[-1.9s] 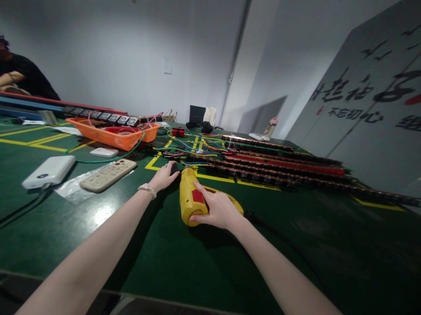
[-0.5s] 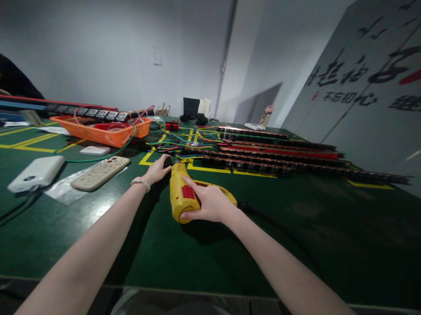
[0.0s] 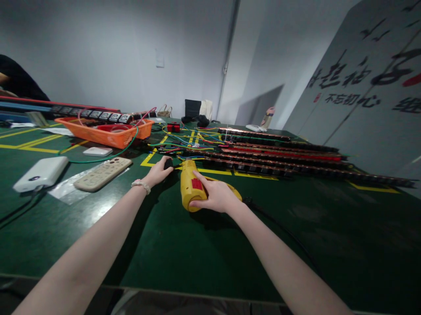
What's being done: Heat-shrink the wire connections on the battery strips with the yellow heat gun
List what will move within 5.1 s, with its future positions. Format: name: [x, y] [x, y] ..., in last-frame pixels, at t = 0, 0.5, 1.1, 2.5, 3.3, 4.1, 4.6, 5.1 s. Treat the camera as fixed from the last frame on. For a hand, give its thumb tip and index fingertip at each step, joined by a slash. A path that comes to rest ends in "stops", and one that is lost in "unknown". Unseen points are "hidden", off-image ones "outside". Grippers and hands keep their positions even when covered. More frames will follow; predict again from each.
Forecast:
yellow heat gun: [194, 187] [188, 195] [190, 192] [198, 187] [188, 198] [190, 195] [186, 200] [195, 188]
right hand: [189, 205]/[195, 170] [187, 217]/[189, 175] [189, 212]/[191, 174] [196, 203]/[199, 170] [187, 222]/[188, 178] [189, 219]/[191, 177] [187, 226]/[186, 179] [194, 207]/[196, 171]

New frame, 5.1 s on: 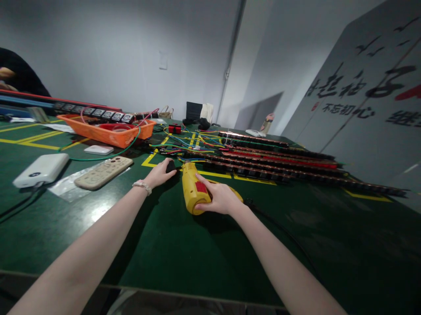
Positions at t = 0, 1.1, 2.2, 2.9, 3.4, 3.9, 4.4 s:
yellow heat gun: [196, 190] [193, 193] [190, 196] [194, 194] [192, 196] [197, 189] [192, 196]
right hand: [195, 208]/[197, 173] [191, 212]/[194, 175] [190, 218]/[191, 177] [192, 214]/[195, 176] [192, 217]/[192, 177] [194, 206]/[198, 172] [190, 215]/[192, 176]

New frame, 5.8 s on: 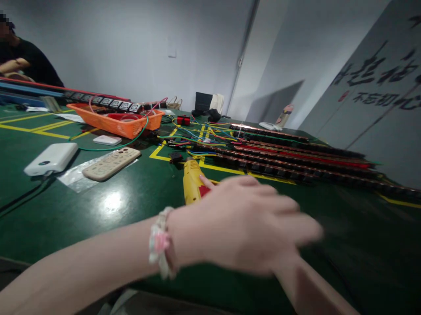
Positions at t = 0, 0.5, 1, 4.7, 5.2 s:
yellow heat gun: [194, 183] [197, 192] [195, 193] [201, 192] [201, 192]
right hand: [199, 213]/[203, 182] [193, 213]/[197, 171] [191, 212]/[197, 172] unknown

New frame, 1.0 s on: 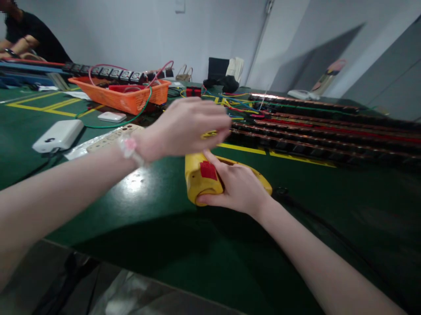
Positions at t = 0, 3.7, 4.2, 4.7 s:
left hand: [189, 115]/[193, 123] [155, 143]/[157, 135] [155, 136]/[151, 131] [159, 136]/[162, 135]

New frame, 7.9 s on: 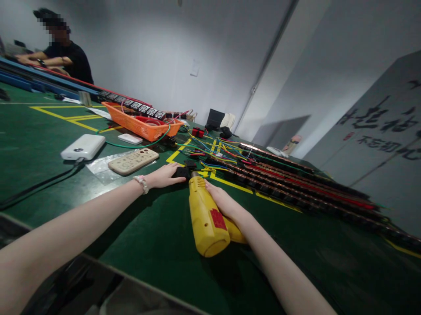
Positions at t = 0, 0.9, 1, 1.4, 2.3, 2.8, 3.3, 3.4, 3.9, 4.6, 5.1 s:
yellow heat gun: [209, 220] [215, 225] [215, 226] [214, 224] [218, 221] [210, 229] [228, 209] [228, 209] [215, 229] [224, 213] [215, 221]
black wired connector block: [182, 173] [187, 174] [187, 174] [186, 175] [187, 175] [188, 176] [187, 176] [188, 175] [192, 179] stops
left hand: [186, 179]/[185, 172] [189, 181]/[191, 169] [189, 181]/[191, 170] [189, 182]/[190, 170] [186, 181]/[195, 167] [185, 178]/[197, 168] [185, 180]/[195, 167] [186, 183]/[195, 166] [188, 183]/[200, 170] [190, 186]/[200, 173] [190, 185]/[198, 169]

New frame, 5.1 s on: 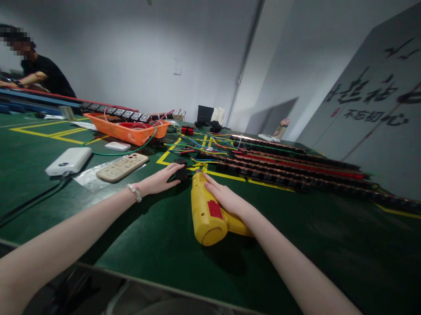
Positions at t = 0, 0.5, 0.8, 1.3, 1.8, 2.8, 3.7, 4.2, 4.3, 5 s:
yellow heat gun: [208, 212] [202, 218] [213, 205] [216, 206] [202, 226] [218, 205] [206, 221] [216, 203] [216, 203] [206, 224]
right hand: [207, 182]/[205, 173] [199, 187]/[198, 175] [211, 179]/[209, 170] [215, 179]/[213, 171] [199, 191]/[197, 179] [217, 180]/[215, 171] [203, 189]/[201, 177] [216, 178]/[214, 170] [217, 178]/[214, 170] [203, 192]/[202, 179]

